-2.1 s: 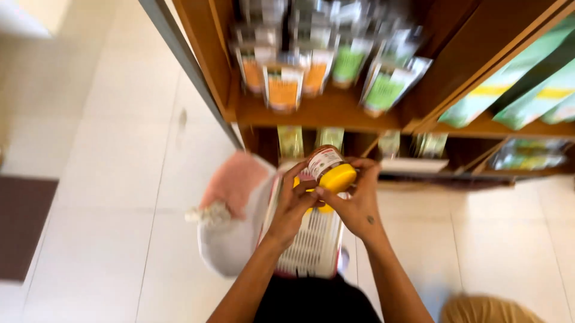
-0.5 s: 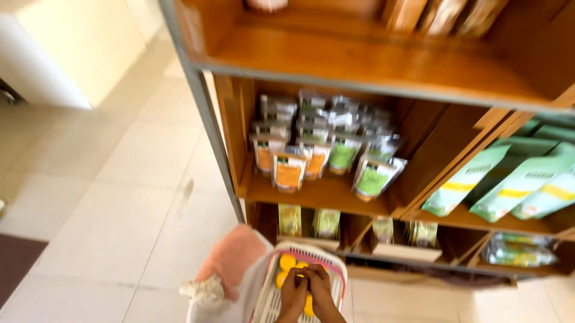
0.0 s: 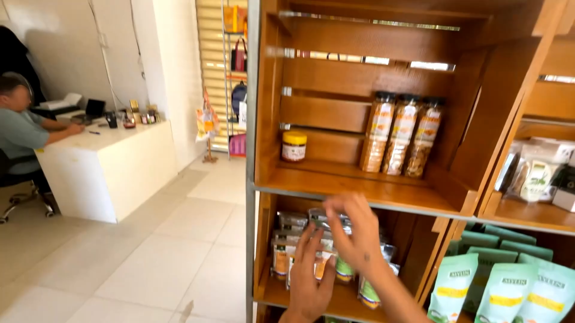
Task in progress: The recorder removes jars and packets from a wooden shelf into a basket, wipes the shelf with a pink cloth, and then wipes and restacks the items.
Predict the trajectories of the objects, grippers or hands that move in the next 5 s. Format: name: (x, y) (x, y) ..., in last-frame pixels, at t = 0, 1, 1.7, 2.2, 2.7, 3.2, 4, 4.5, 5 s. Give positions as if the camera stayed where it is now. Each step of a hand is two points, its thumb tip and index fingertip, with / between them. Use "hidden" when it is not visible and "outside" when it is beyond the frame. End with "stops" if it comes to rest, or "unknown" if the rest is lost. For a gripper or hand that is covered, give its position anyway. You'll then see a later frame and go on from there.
short jar with yellow lid: (294, 146) (298, 144) (331, 280) outside outside outside stops
tall snack jar with black lid: (377, 132) (377, 132) (377, 132) (377, 132) (377, 132) (377, 132) (377, 132) (377, 132) (364, 133)
left hand: (332, 258)/(321, 229) (308, 233)/(290, 202) (295, 286)/(304, 276) outside outside outside (356, 237)/(348, 211) (357, 207)/(348, 177) (343, 246)/(334, 219)
right hand: (329, 211)/(330, 203) (291, 151)/(300, 140) (336, 299)/(339, 249) outside outside outside (359, 219)/(361, 214) (364, 124)/(374, 92) (360, 122)/(371, 107)

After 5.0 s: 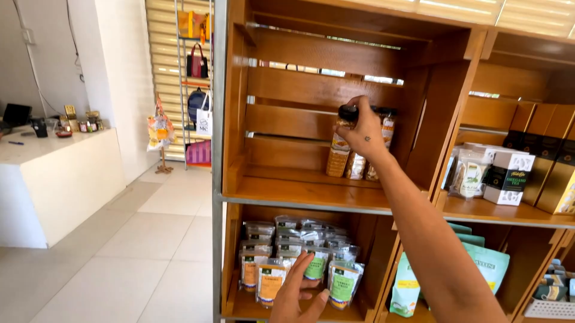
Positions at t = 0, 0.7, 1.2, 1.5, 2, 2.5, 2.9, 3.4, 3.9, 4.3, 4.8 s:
tall snack jar with black lid: (341, 142) outside outside outside outside outside stops
tall snack jar with black lid: (357, 163) (357, 163) (357, 163) (357, 163) (357, 163) (357, 163) (357, 163) (365, 150) (364, 146) (407, 156) outside
left hand: (324, 292)/(309, 253) outside outside outside outside outside outside (390, 259)/(389, 231) (347, 282)/(348, 265) (338, 305)/(346, 293) outside
right hand: (336, 129)/(348, 110) outside/(378, 284) outside outside outside outside (349, 303)/(352, 298) (363, 131)/(370, 106) (361, 133)/(373, 105) (400, 164)/(426, 141) outside

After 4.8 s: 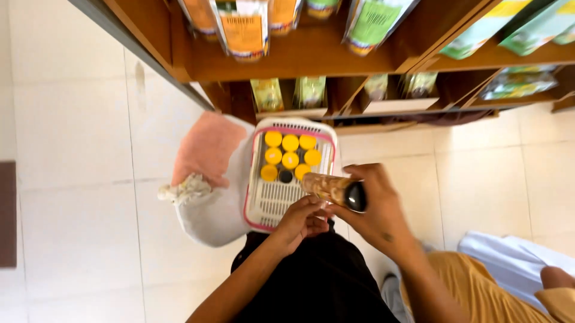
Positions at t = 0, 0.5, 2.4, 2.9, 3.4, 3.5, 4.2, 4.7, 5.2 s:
tall snack jar with black lid: (334, 190) (297, 223) hidden hidden hidden hidden (295, 179) stops
tall snack jar with black lid: hidden hidden hidden hidden hidden outside (311, 196) (312, 184) (309, 183)
left hand: (318, 203)/(322, 202) (294, 231)/(301, 232) unknown
right hand: (329, 206)/(349, 171) (299, 230)/(296, 211) (368, 57)/(385, 9) unknown

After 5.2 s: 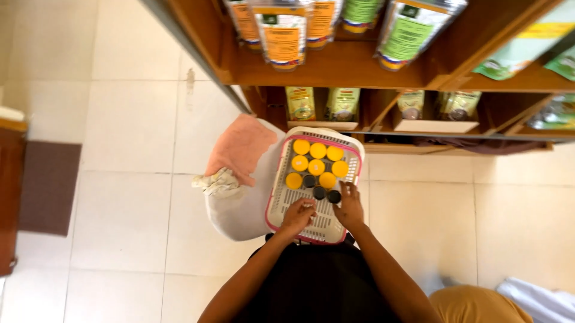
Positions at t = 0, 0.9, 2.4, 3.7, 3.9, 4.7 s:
pink cloth: (240, 147) (240, 147) hidden outside hidden outside
left hand: (313, 208)/(315, 206) (214, 199)/(207, 188) unknown
right hand: (335, 206)/(341, 182) (254, 170)/(255, 160) unknown

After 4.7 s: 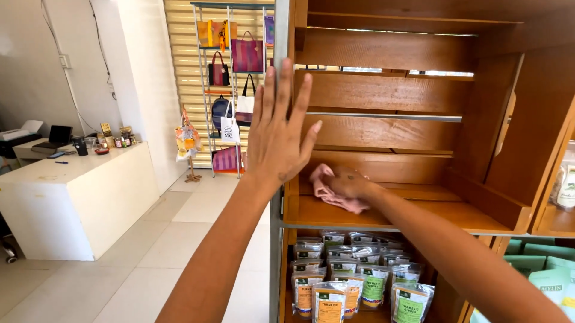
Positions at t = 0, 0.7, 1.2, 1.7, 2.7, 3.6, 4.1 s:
pink cloth: (334, 189) (312, 89) (305, 66) (309, 41) (376, 66) (377, 79) (345, 100)
left hand: (320, 120)/(307, 74) (336, 133)/(311, 77) (333, 137)/(314, 82) (331, 135)/(315, 85) (391, 30)/outside (405, 14)/outside (406, 17)/outside
right hand: (317, 171)/(318, 187) (297, 105)/(279, 102) (314, 56)/(299, 64) (327, 17)/(308, 20) (327, 72)/(325, 48) (344, 85)/(360, 51) (318, 117)/(313, 100)

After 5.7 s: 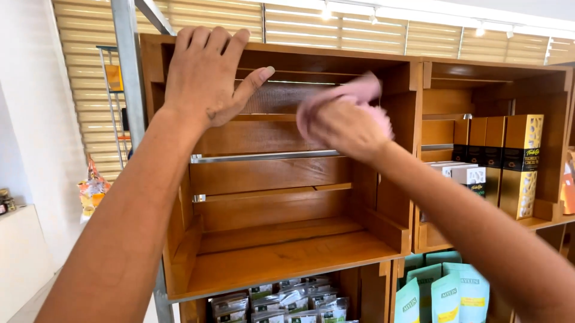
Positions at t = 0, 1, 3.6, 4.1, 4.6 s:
pink cloth: (346, 108) (333, 108) (354, 178) (357, 212) (316, 213)
right hand: (344, 115)/(333, 116) (314, 109)/(320, 105) (373, 222)/(368, 197) (378, 228)/(375, 220) (313, 225)/(316, 226)

